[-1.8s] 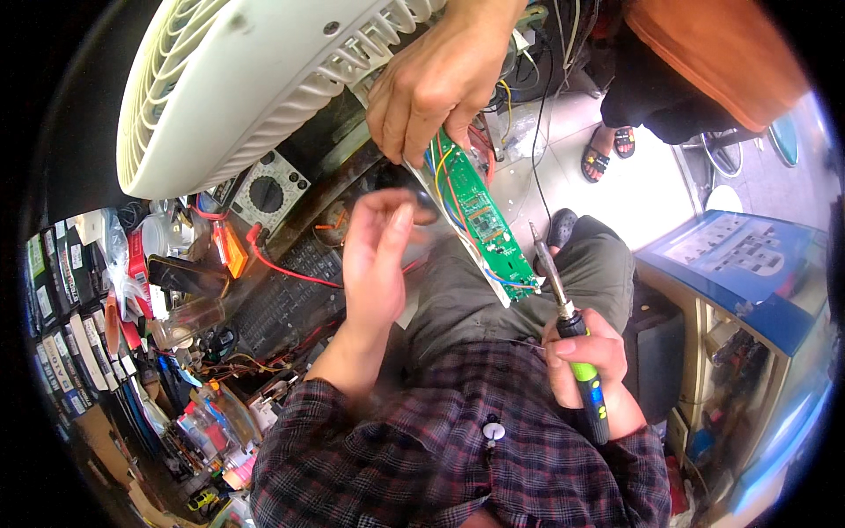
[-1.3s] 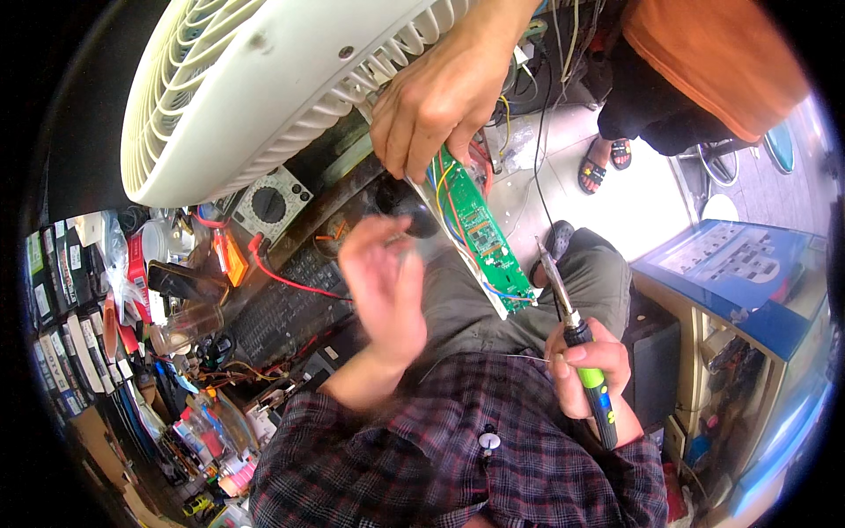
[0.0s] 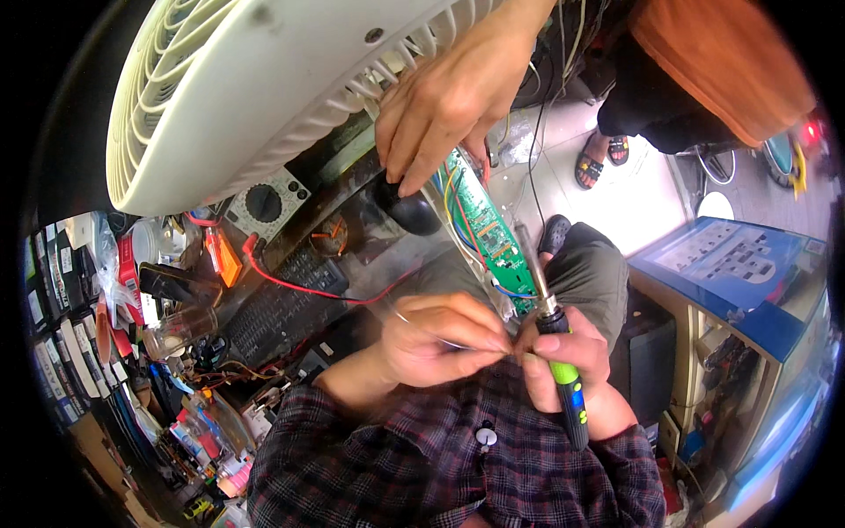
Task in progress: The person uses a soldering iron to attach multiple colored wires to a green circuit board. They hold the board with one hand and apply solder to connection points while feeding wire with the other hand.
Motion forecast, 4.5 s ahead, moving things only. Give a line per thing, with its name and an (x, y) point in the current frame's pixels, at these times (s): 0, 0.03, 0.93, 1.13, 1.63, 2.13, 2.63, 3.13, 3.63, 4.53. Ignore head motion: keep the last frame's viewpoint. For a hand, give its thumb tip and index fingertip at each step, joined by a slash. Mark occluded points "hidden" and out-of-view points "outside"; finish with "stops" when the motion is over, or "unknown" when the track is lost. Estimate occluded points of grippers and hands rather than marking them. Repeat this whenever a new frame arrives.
green and black soldering iron: (553, 330) (567, 320) (562, 303) (567, 299) (608, 232) (564, 206) (555, 206) (553, 207) stops
thin silver solder wire: (446, 342) (429, 330) (366, 215) (364, 218) (369, 204) (369, 197) (374, 199) (382, 204) stops
long green circuit board: (490, 235) (490, 235) (477, 223) stops
left hand: (491, 346)/(495, 335) (483, 336)/(483, 326) (387, 203)/(380, 203) (401, 196)/(390, 195) (423, 167)/(404, 166) (422, 165)/(407, 165) stops
right hand: (518, 348)/(540, 337) (522, 339)/(547, 326) (511, 312)/(554, 275) (513, 316)/(561, 273) (615, 248)/(601, 201) (590, 199)/(550, 181) (582, 202)/(541, 183) (580, 202)/(540, 181) (578, 202)/(539, 181) (572, 210)/(536, 183)

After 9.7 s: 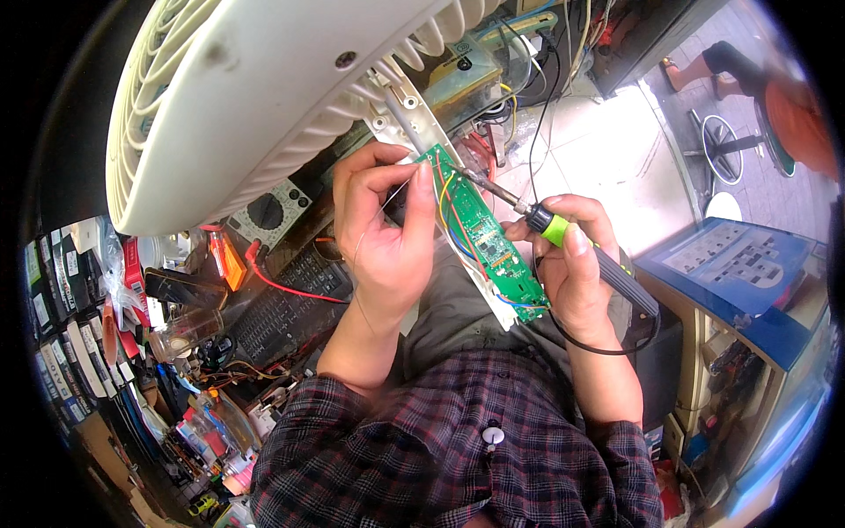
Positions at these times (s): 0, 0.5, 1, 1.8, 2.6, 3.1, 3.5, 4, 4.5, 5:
green and black soldering iron: (552, 227) (555, 223) (549, 223) (598, 227) (568, 301) (591, 302) (574, 309) (575, 298) (567, 305) (576, 285)
thin silver solder wire: (379, 211) (379, 211) (379, 211) (369, 226) (413, 233) (441, 237) (462, 215) (490, 185) (492, 183) hidden
long green circuit board: (485, 234) (485, 234) (485, 234) (485, 234) (483, 232) (507, 244) (511, 232) (511, 226) (509, 227) (510, 218)
bundle of colored wires: (446, 214) (446, 214) (446, 214) (446, 214) (446, 214) (446, 214) (479, 217) (479, 200) (475, 202) (465, 195)
left hand: (420, 174)/(411, 169) (422, 174)/(412, 169) (423, 173)/(415, 168) (356, 228)/(375, 193) (408, 248)/(421, 240) (458, 247)/(448, 225) (453, 223)/(466, 204) (487, 207)/(458, 188) (481, 210)/(456, 196) (460, 197)/(458, 193)
right hand: (574, 233)/(544, 203) (574, 233)/(546, 200) (569, 234)/(542, 197) (609, 259)/(593, 194) (520, 317)/(557, 279) (544, 323)/(584, 284) (533, 319)/(564, 291) (535, 309)/(562, 281) (531, 307)/(553, 286) (554, 295)/(567, 260)

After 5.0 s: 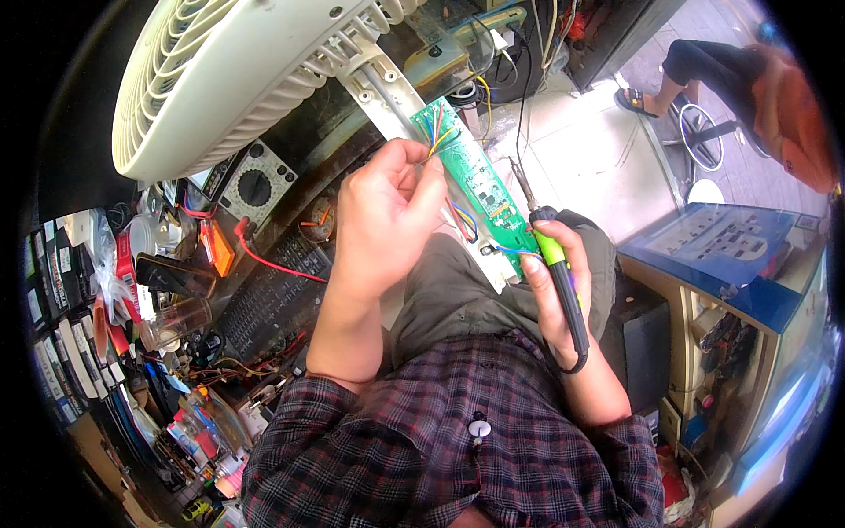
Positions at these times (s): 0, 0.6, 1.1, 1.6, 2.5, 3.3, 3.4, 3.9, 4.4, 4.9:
bundle of colored wires: (433, 156) (419, 174) (402, 175) (409, 176) (424, 191) (421, 182) (419, 184) (426, 179) (430, 188) (427, 196)
left hand: (431, 165)/(431, 164) (411, 143)/(423, 153) (389, 126)/(402, 132) (408, 118)/(399, 128) (429, 127)/(405, 123) (420, 140)/(392, 117) (418, 139)/(390, 117) (428, 156)/(394, 128) (427, 137)/(392, 112) (420, 135)/(387, 130)

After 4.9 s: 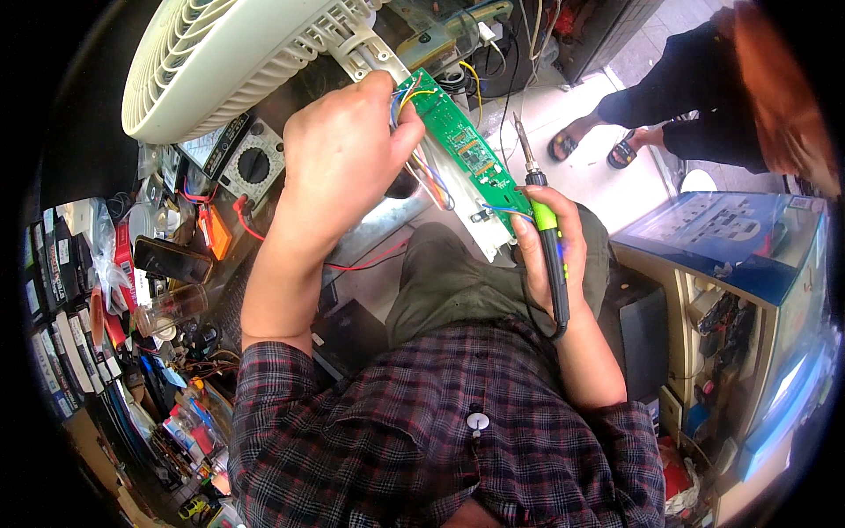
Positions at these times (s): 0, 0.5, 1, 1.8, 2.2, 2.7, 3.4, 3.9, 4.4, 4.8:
green and black soldering iron: (543, 210) (542, 207) (542, 204) (536, 205) (533, 207) (537, 207) (601, 296) (579, 285) (607, 255) (570, 266)
thin silver solder wire: hidden hidden hidden hidden (342, 135) (297, 175) (499, 363) (484, 302) (451, 303) (465, 289)
long green circuit board: (470, 152) (468, 149) (467, 149) (458, 155) stops
bundle of colored wires: (417, 158) (389, 147) (383, 141) stops
left hand: (410, 108)/(380, 105) (395, 93)/(379, 83) (385, 91)/(384, 89) (353, 110)/(362, 117) (341, 130)/(352, 133) (279, 227)/(295, 219) (467, 367)/(480, 357) (455, 300)/(465, 287) (414, 306)/(429, 292) (419, 291)/(434, 268)
right hand: (516, 223)/(529, 194) (519, 220)/(529, 188) (521, 219)/(531, 186) (510, 225)/(520, 191) (508, 227)/(521, 191) (504, 232)/(525, 185) (526, 377)/(576, 317) (525, 328)/(548, 301) (533, 322)/(573, 282) (511, 304)/(530, 283)

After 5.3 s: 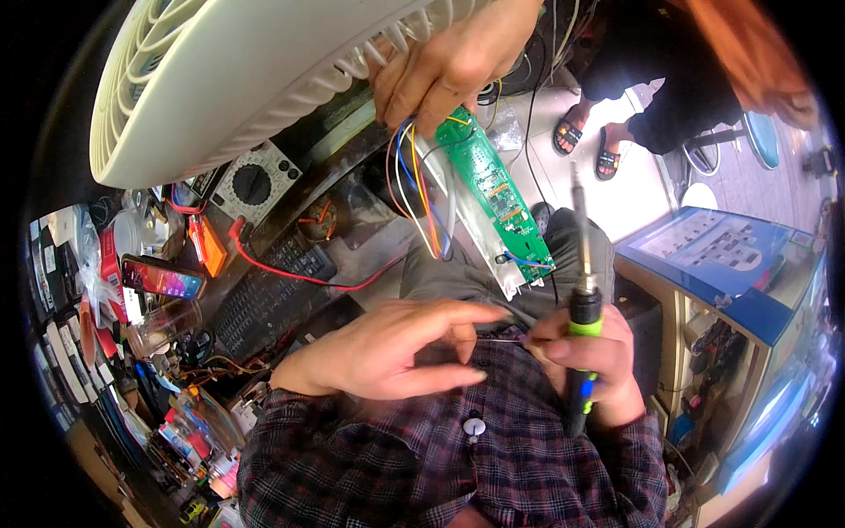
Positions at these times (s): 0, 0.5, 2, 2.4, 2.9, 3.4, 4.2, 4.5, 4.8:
green and black soldering iron: (585, 317) (612, 261) (574, 194) (576, 193) (580, 184) (580, 185) (581, 189) (577, 189) (574, 187)
thin silver solder wire: (502, 341) (394, 186) (421, 141) stops
left hand: (470, 373)/(492, 322) (360, 214)/(365, 189) (395, 163)/(398, 150) (397, 161)/(399, 149) (400, 159)/(402, 147) (399, 157)/(401, 146) (394, 160)/(396, 149) stops
right hand: (525, 349)/(553, 347) (624, 313)/(617, 231) (603, 192)/(582, 176) (606, 191)/(581, 176) (611, 173)/(583, 164) (611, 175)/(583, 164) (614, 179)/(586, 168) (609, 178)/(584, 168) (607, 174)/(580, 167)

